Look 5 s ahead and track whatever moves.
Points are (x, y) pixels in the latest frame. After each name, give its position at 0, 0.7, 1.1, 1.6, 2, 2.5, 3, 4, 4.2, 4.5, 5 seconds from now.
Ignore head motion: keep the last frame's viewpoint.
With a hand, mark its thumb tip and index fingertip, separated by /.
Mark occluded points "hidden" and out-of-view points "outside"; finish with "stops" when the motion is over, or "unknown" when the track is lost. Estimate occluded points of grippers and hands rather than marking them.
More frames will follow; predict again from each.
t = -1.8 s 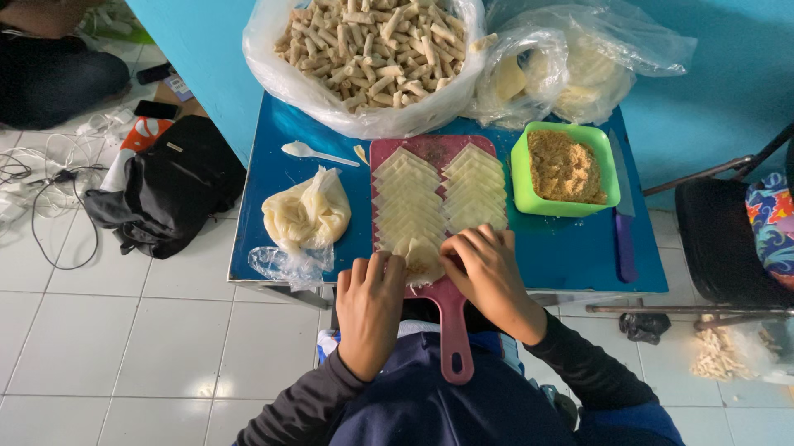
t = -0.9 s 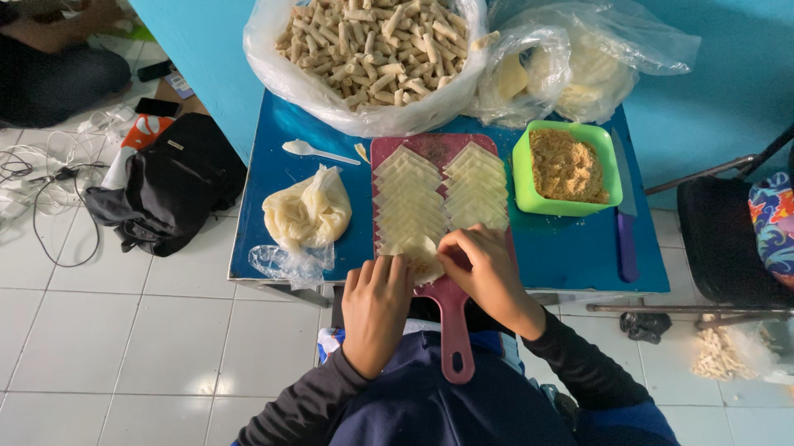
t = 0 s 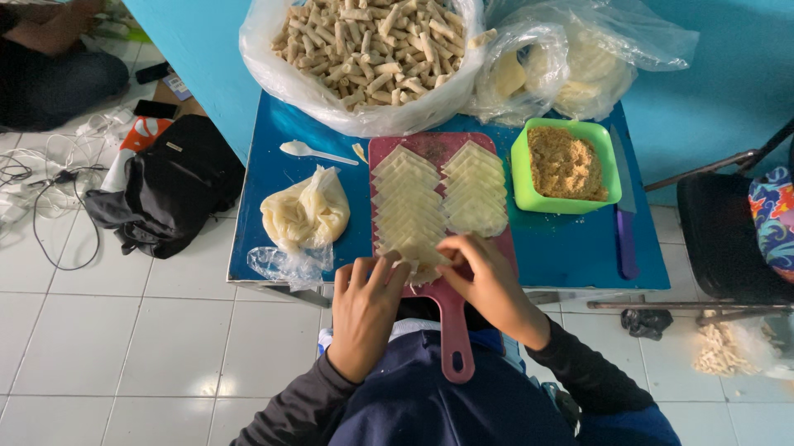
left hand: (397, 289)/(404, 261) (391, 295)/(408, 263) (391, 291)/(410, 266) (388, 289)/(407, 264) (386, 286)/(396, 265) (391, 284)/(392, 272) (391, 289)/(400, 272) (387, 297)/(400, 272) (391, 296)/(413, 272) (391, 297)/(409, 274) (406, 271)/(400, 261)
right hand: (438, 268)/(440, 246) (438, 266)/(441, 257) (428, 269)/(425, 254) (433, 280)/(425, 271) (434, 278)/(425, 274) (434, 278)/(423, 271) (434, 278)/(422, 271) (435, 278)/(418, 269) (435, 276)/(419, 265) (434, 278)/(417, 266) (427, 295)/(417, 269)

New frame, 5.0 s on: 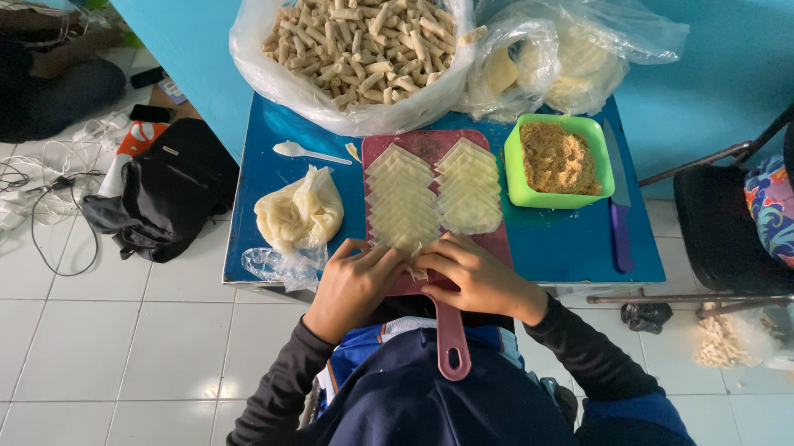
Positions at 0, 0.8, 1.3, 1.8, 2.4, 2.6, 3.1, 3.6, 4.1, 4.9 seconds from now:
right hand: (425, 293)/(414, 267) (420, 262)/(419, 251) (421, 266)/(420, 255) (419, 275)/(422, 254) (416, 271)/(419, 255) (411, 272)/(418, 256) (410, 275)/(420, 253) (414, 269)/(418, 252) stops

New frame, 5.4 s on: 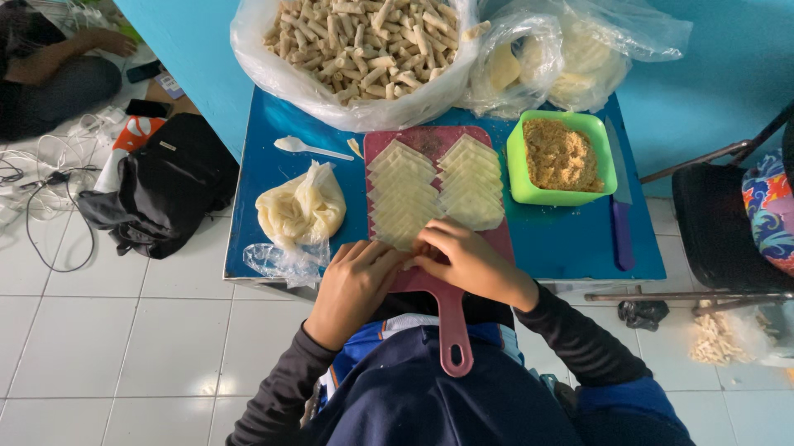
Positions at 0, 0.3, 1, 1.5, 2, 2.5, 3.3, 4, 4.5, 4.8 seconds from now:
left hand: (396, 270)/(408, 251) (399, 271)/(405, 256) (402, 268)/(405, 253) (401, 274)/(404, 244) (404, 265)/(404, 251) (403, 257)/(400, 250) (392, 269)/(398, 243) (394, 250)/(394, 228) (397, 249)/(392, 234) (398, 251)/(394, 238)
right hand: (415, 264)/(421, 251) (418, 269)/(421, 252) (421, 265)/(416, 248) (423, 267)/(416, 247) (419, 258)/(421, 247) (419, 257)/(420, 246) (417, 254)/(413, 239) stops

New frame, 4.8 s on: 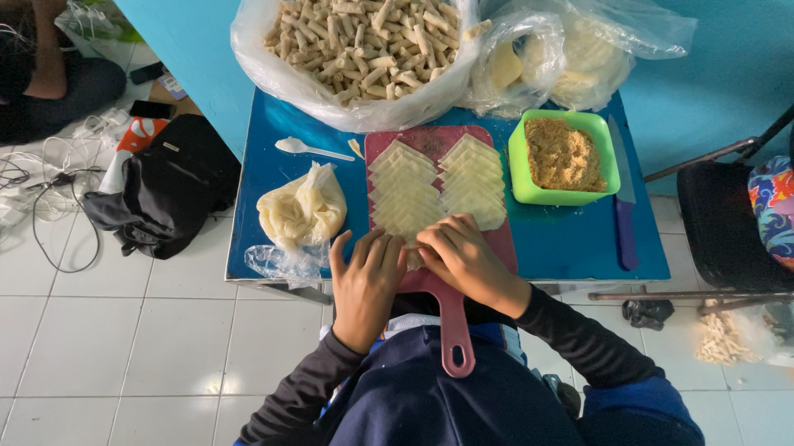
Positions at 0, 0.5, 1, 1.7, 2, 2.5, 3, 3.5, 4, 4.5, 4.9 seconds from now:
thin pale spring roll wrapper: (413, 258) (412, 256) (453, 246) hidden hidden hidden hidden hidden hidden hidden hidden
left hand: (401, 251)/(396, 238) (397, 260)/(394, 223) (397, 258)/(374, 206) (393, 255)/(385, 214) (385, 259)/(383, 232) (373, 262)/(372, 236) (385, 269)/(376, 241) (406, 265)/(380, 249) (401, 257)/(377, 251) (399, 261)/(382, 259) (396, 261)/(388, 246)
right hand: (421, 255)/(419, 240) (424, 253)/(423, 239) (457, 244)/(452, 241) (519, 109)/(527, 87) (558, 149)/(553, 139) (548, 160)/(553, 161) (511, 178)/(512, 176) (412, 255)/(406, 241) (415, 256)/(411, 247) (423, 255)/(418, 246) (415, 257)/(421, 247)

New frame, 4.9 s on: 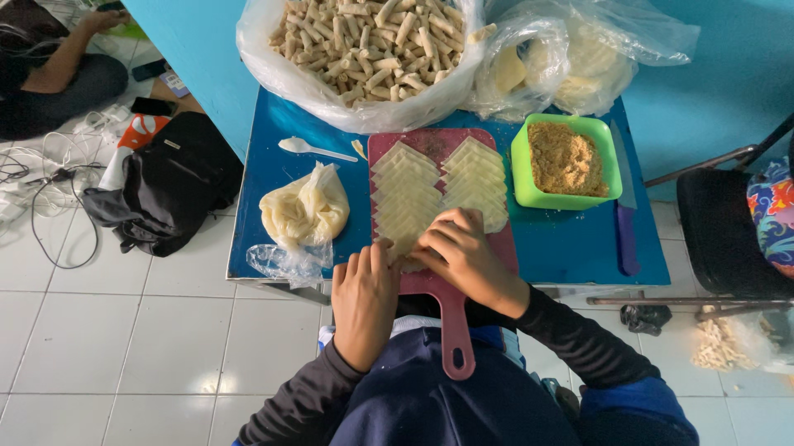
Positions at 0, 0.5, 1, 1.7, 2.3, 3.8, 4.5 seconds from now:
left hand: (396, 263)/(388, 247) (397, 263)/(392, 252) (403, 268)/(400, 252) (406, 270)/(405, 252) (412, 262)/(400, 238) (403, 278)/(409, 257) (400, 277)/(410, 256)
right hand: (415, 259)/(421, 248) (420, 256)/(422, 245) (440, 253)/(443, 241) (429, 250)/(428, 237) (424, 257)/(424, 242) (431, 268)/(427, 255) (435, 269)/(424, 257)

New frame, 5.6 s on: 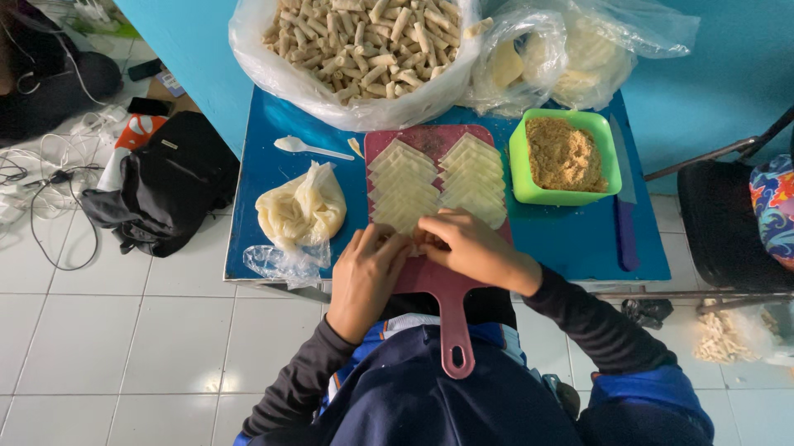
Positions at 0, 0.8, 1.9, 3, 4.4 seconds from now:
thin pale spring roll wrapper: (413, 245) (419, 249) (415, 246) (412, 240) (426, 211)
left hand: (406, 251)/(404, 244) (405, 257)/(406, 238) (404, 253)/(404, 236) (390, 250)/(395, 217) (395, 245)/(430, 215)
right hand: (423, 250)/(423, 238) (426, 254)/(423, 241) (423, 252)/(422, 240) (423, 232)/(418, 221) (448, 216)/(429, 207)

